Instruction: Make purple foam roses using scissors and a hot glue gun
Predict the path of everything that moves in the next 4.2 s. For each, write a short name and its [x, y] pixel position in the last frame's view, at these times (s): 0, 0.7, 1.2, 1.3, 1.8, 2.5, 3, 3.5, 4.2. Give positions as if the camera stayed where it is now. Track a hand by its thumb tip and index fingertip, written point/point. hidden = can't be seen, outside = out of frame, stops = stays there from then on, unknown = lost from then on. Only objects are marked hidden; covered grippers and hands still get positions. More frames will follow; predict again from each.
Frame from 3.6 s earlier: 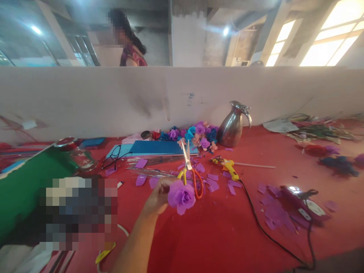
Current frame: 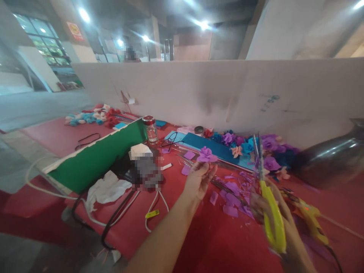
purple foam rose: [206, 156] [206, 164] [211, 166] [211, 166] [209, 165] [205, 162] [200, 158] [199, 156] [207, 153]
scissors with yellow and red handles: hidden [242, 198] [245, 196] [246, 197] [246, 196] [240, 196] [237, 197] [237, 196] [251, 193]
left hand: [210, 164]/[205, 165] [212, 163]/[207, 155] [219, 167]/[212, 159] [219, 167]/[213, 159] [218, 164]/[211, 157] [213, 165]/[206, 160] [206, 165]/[202, 159] [206, 163]/[198, 158] [210, 161]/[204, 162]

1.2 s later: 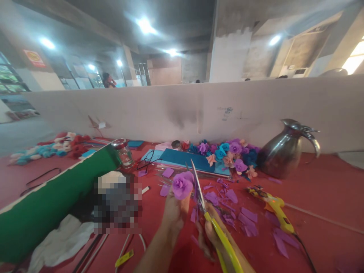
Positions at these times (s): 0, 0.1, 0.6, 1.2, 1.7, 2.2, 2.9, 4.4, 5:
purple foam rose: [183, 185] [182, 185] [181, 184] [177, 181] [173, 177] [171, 176] [178, 172] [208, 194] [209, 195]
scissors with yellow and red handles: [206, 213] [207, 213] [206, 213] [204, 213] [201, 215] [201, 214] [224, 203] [238, 196] [238, 196]
left hand: [189, 184]/[184, 176] [189, 184]/[184, 176] [188, 181]/[183, 174] [185, 183]/[179, 178] [180, 183]/[175, 178] [178, 182]/[171, 178] [181, 179]/[177, 181] [213, 203]/[206, 193] [216, 202]/[209, 202]
right hand: [207, 227]/[199, 207] [207, 226]/[199, 206] [209, 225]/[200, 206] [207, 224]/[199, 211] [206, 224]/[199, 211] [206, 223]/[196, 215] [227, 208]/[224, 200] [214, 205]/[212, 201] [222, 207]/[216, 205]

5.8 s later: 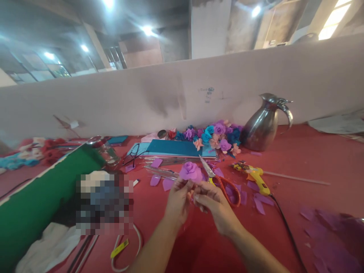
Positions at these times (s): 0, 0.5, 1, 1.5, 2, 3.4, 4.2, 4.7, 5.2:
purple foam rose: [191, 172] [188, 174] [190, 178] [188, 172] [191, 175] [191, 172] [193, 170] [183, 164] [181, 166]
left hand: [196, 181]/[192, 179] [196, 183]/[191, 179] [197, 183]/[193, 183] [194, 182]/[192, 182] [194, 180]/[194, 176] [193, 182]/[192, 182] [196, 182]/[197, 181] [184, 173]/[185, 173] [182, 175]/[180, 173]
right hand: [195, 198]/[193, 195] [189, 206]/[187, 200] [202, 192]/[197, 185] [202, 188]/[198, 178] [201, 186]/[197, 178] [195, 188]/[193, 186] [195, 187]/[193, 188] unknown

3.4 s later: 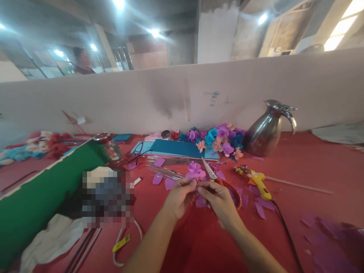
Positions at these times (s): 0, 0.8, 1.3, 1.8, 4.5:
purple foam rose: [195, 172] [196, 170] [187, 164] [184, 166] [188, 164]
yellow hot glue gun: [257, 180] [257, 180] hidden hidden [211, 185]
left hand: [197, 182]/[195, 182] [200, 182]/[200, 181] [188, 173]/[188, 172] [185, 174]/[183, 173] [187, 175]/[186, 170]

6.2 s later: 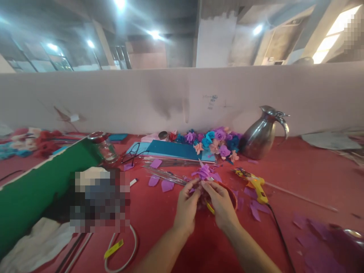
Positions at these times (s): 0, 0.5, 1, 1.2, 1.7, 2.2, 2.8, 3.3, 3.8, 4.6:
purple foam rose: [203, 174] [201, 174] [198, 175] [198, 175] [198, 176] [199, 175] [197, 184] [194, 184] [198, 183] [194, 178]
left hand: [204, 186]/[201, 179] [198, 183]/[198, 183] [198, 184]/[197, 185] [198, 184]/[197, 186] [200, 185]/[199, 184] [197, 185]/[196, 186] [199, 189]/[198, 185] [198, 187]/[196, 182] [200, 187]/[201, 184] [194, 183]/[200, 183]
right hand: [202, 183]/[200, 188] [203, 184]/[203, 189] [200, 186]/[201, 192] [200, 187]/[201, 193] [200, 186]/[201, 193] [200, 186]/[201, 193] [202, 189]/[196, 190] [201, 191]/[197, 192] [202, 193]/[197, 194] [200, 196]/[196, 193]

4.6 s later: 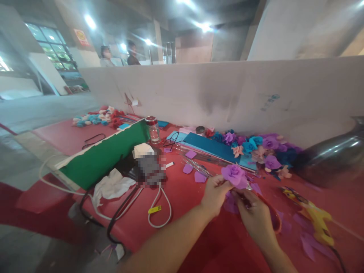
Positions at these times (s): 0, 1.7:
purple foam rose: [235, 176] [225, 174]
left hand: [238, 181]/[243, 182] [228, 176]/[228, 177]
right hand: [236, 196]/[232, 191] [254, 188]/[249, 191]

